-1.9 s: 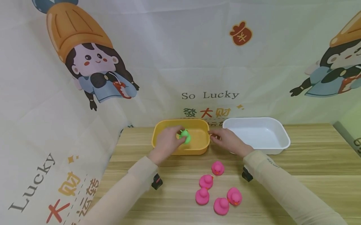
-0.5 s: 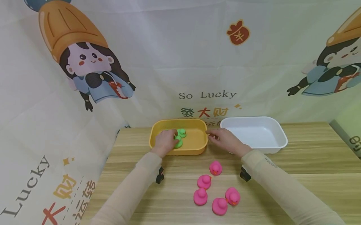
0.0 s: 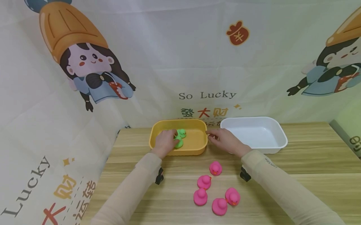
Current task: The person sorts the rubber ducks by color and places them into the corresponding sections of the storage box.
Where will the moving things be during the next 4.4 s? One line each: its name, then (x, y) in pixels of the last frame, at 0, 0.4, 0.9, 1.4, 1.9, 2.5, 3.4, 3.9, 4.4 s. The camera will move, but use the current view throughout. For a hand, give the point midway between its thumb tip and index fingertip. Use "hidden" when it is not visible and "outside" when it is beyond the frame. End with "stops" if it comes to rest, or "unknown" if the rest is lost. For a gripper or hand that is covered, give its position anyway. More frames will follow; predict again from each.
left hand: (174, 136) (174, 136) (180, 137) (195, 138) (206, 134) (214, 133) stops
right hand: (201, 133) (200, 133) (202, 133) (213, 139) (224, 151) (232, 164) (230, 174) (226, 188) (225, 193)

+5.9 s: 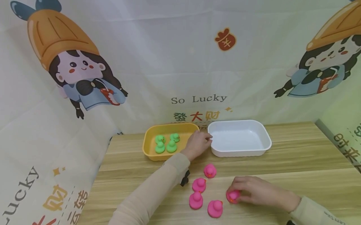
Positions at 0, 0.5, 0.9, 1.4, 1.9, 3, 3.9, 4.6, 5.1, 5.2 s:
pink rubber duck: (233, 196) (239, 179) (245, 153) (246, 139) (250, 140) (254, 143) stops
right hand: (223, 192) (229, 173) (236, 150) (237, 137) (240, 137) (243, 140) (241, 144) (229, 169) (213, 189) (210, 192)

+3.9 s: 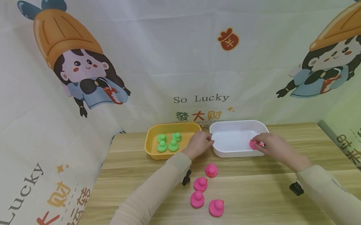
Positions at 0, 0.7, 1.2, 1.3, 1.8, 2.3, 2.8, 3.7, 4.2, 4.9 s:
pink rubber duck: (216, 207) (216, 207) (216, 207) (216, 207) (216, 208) (220, 208) (222, 206) (229, 198) (236, 183) (247, 151)
right hand: (243, 144) (231, 168) (214, 188) (211, 191) (207, 200) (211, 200) (212, 198) (219, 189) (226, 175) (237, 147)

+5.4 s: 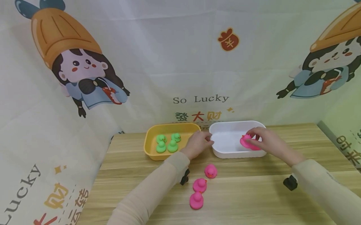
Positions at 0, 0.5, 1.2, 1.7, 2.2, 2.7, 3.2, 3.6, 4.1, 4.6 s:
pink rubber duck: (210, 171) (210, 171) (210, 171) (210, 171) (210, 171) (210, 171) (210, 171) (211, 172) (221, 176) (225, 175)
right hand: (237, 138) (236, 140) (239, 143) (239, 141) (236, 144) (220, 161) (207, 167) (205, 167) (213, 170) (216, 169)

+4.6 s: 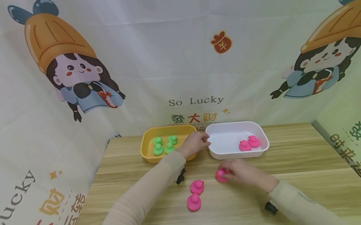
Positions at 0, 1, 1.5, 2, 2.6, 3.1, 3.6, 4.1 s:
pink rubber duck: (222, 176) (241, 135) (243, 130) (242, 133) stops
right hand: (213, 170) (231, 133) (233, 129) (232, 132) (233, 130) (234, 135) (221, 156) (204, 182)

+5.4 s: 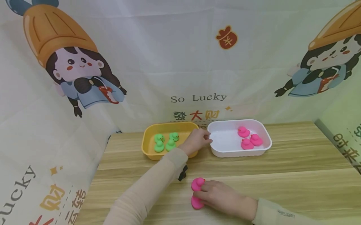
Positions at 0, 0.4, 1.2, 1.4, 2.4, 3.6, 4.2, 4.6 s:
pink rubber duck: (197, 201) (209, 195) (229, 151) (232, 143) (235, 146) stops
right hand: (193, 192) (203, 186) (223, 147) (226, 141) (226, 145) (218, 156) (202, 174) (196, 177)

